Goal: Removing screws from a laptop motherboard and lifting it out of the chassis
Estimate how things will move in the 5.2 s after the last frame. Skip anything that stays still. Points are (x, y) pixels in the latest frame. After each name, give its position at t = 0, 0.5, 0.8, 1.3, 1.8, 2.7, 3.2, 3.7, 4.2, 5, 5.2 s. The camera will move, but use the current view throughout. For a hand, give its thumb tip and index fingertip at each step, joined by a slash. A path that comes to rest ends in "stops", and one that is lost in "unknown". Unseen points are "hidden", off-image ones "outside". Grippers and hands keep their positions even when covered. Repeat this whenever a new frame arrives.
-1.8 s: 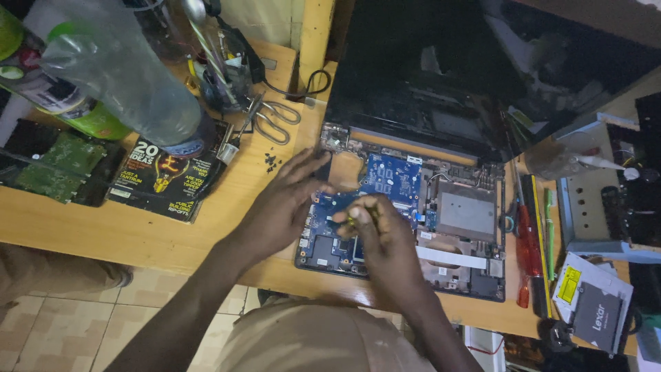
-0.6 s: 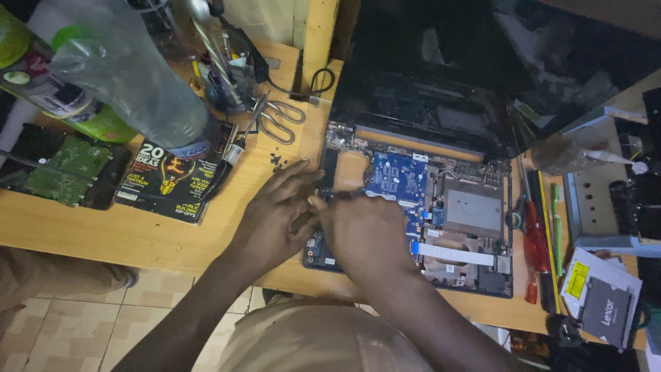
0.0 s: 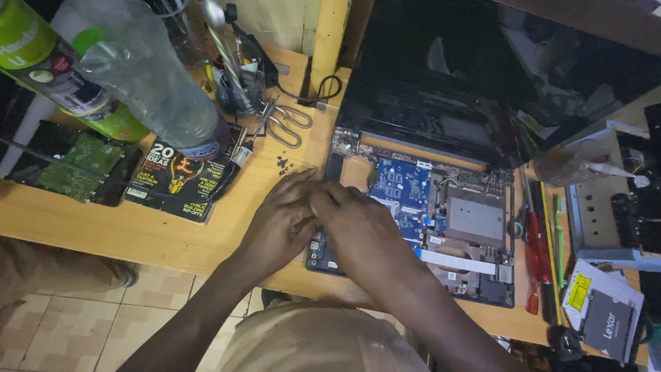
small yellow-handled screwdriver: hidden hidden hidden hidden hidden (469, 225) (503, 222) (508, 220) (506, 226) stops
left hand: (321, 220)/(329, 208) (323, 217)/(328, 198) (322, 215)/(323, 201) (327, 224)/(320, 212) (326, 226)/(326, 212) (391, 199)/(393, 186) (466, 226)/(467, 220) (388, 210)/(377, 171) (383, 198)/(363, 188) (377, 196)/(365, 197) (373, 191)/(364, 195)
right hand: (334, 224)/(313, 203) (317, 214)/(322, 204) (322, 219)/(325, 202) (334, 215)/(333, 213) (336, 224)/(334, 211) (466, 228)/(466, 216) (503, 235)/(507, 231) (473, 230)/(463, 223) (439, 233)/(426, 231) (444, 228)/(433, 224) (442, 227)/(432, 225)

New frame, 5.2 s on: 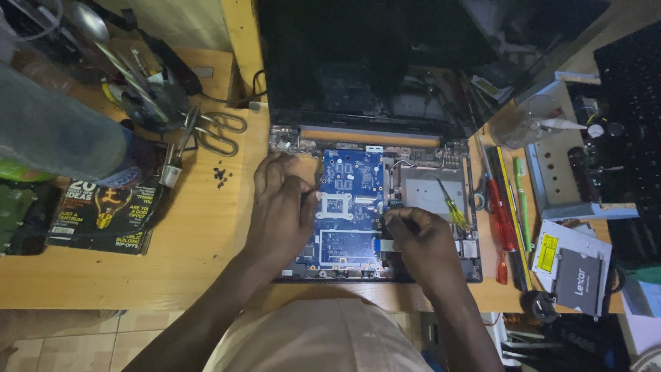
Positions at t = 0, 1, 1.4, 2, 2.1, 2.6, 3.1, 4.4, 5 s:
left hand: (314, 191)/(308, 195) (295, 196)/(309, 193) (297, 196)/(314, 192) (297, 201)/(306, 194) (297, 200)/(306, 195) (301, 197)/(303, 192) (315, 193)/(301, 197) (316, 191)/(300, 191) (317, 187)/(301, 186)
right hand: (388, 218)/(381, 216) (384, 217)/(382, 217) (382, 213)/(382, 218) (385, 216)/(382, 222) (380, 220)/(377, 225) (384, 215)/(382, 219) (382, 220)/(376, 222) (363, 286)/(372, 284) (367, 273)/(367, 276)

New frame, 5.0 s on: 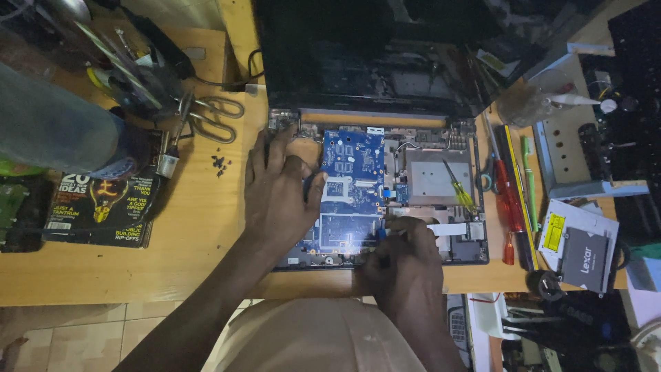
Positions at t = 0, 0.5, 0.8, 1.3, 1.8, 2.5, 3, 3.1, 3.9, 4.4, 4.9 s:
blue laptop motherboard: (339, 191) (338, 193) (338, 193) (338, 194) (338, 194) (339, 185) (349, 198) (347, 198) (358, 197) (362, 200) (369, 184)
left hand: (323, 174)/(305, 173) (320, 174)/(305, 175) (323, 175)/(303, 174) (321, 176)/(304, 170) (322, 176)/(304, 173) (318, 169)/(301, 170) (327, 184)/(310, 190) (326, 185)/(309, 191) (283, 206)/(293, 179) (366, 299)/(333, 184) (356, 248)/(338, 175)
right hand: (375, 260)/(376, 262) (375, 264)/(378, 254) (377, 266)/(377, 256) (368, 266)/(372, 253) (374, 272)/(379, 255) (397, 267)/(388, 264) (400, 239)/(383, 240) (396, 235)/(386, 249) (432, 204)/(423, 206) (436, 208)/(428, 206) (484, 200)/(416, 213)

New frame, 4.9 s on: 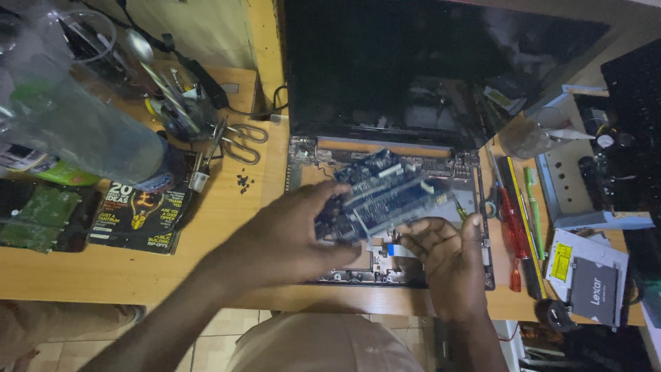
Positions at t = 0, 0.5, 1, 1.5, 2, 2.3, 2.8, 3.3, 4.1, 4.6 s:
blue laptop motherboard: (374, 198) (308, 156) (273, 197) (291, 222) (312, 219) (328, 234) (331, 235) (331, 235) (320, 237) (311, 238)
small yellow-handled screwdriver: (462, 212) (462, 212) (462, 212) (462, 212) (462, 212) (462, 212) (462, 212) (471, 214) (323, 193) (291, 195)
left hand: (360, 253)/(347, 191) (297, 189)/(309, 179) (263, 226)/(275, 227) (330, 269)/(340, 249) (342, 290)/(358, 267) (308, 296)/(345, 309) (295, 254)/(266, 249) (300, 258)/(274, 231) (296, 253)/(277, 208) (286, 251)/(269, 210)
right hand: (480, 218)/(418, 229) (466, 220)/(415, 230) (442, 218)/(404, 230) (362, 243)/(363, 247) (374, 239)/(372, 230) (383, 229)/(384, 206) (390, 224)/(381, 208) (463, 207)/(461, 208) (310, 201)/(307, 200) (278, 201)/(279, 199)

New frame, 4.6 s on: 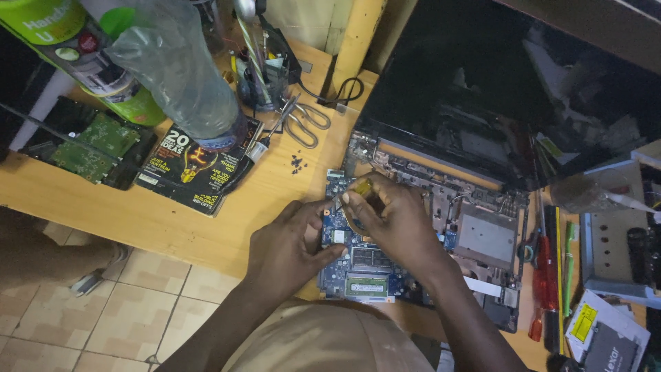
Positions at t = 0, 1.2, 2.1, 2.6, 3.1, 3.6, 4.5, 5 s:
left hand: (339, 246)/(328, 201) (340, 246)/(320, 209) (338, 249)/(319, 208) (339, 233)/(319, 208) (352, 218)/(327, 210) (347, 212)/(341, 201) (331, 217)/(332, 209) (327, 220)/(329, 200)
right hand: (350, 197)/(347, 194) (339, 207)/(346, 219) (332, 200)/(336, 203) (335, 199)/(351, 214) (351, 201)/(358, 227) (353, 211)/(370, 232) (371, 225)/(358, 227) (348, 221)/(341, 223)

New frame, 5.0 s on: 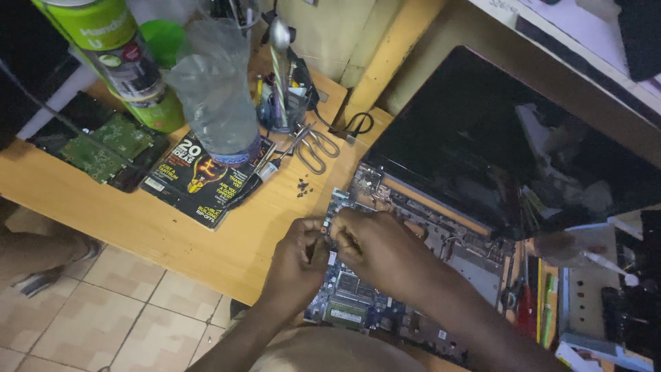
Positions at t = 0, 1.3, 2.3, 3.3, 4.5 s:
right hand: (349, 249)/(343, 250) (345, 217)/(364, 241) (338, 230)/(345, 231) (329, 247)/(333, 234) (343, 254)/(341, 232)

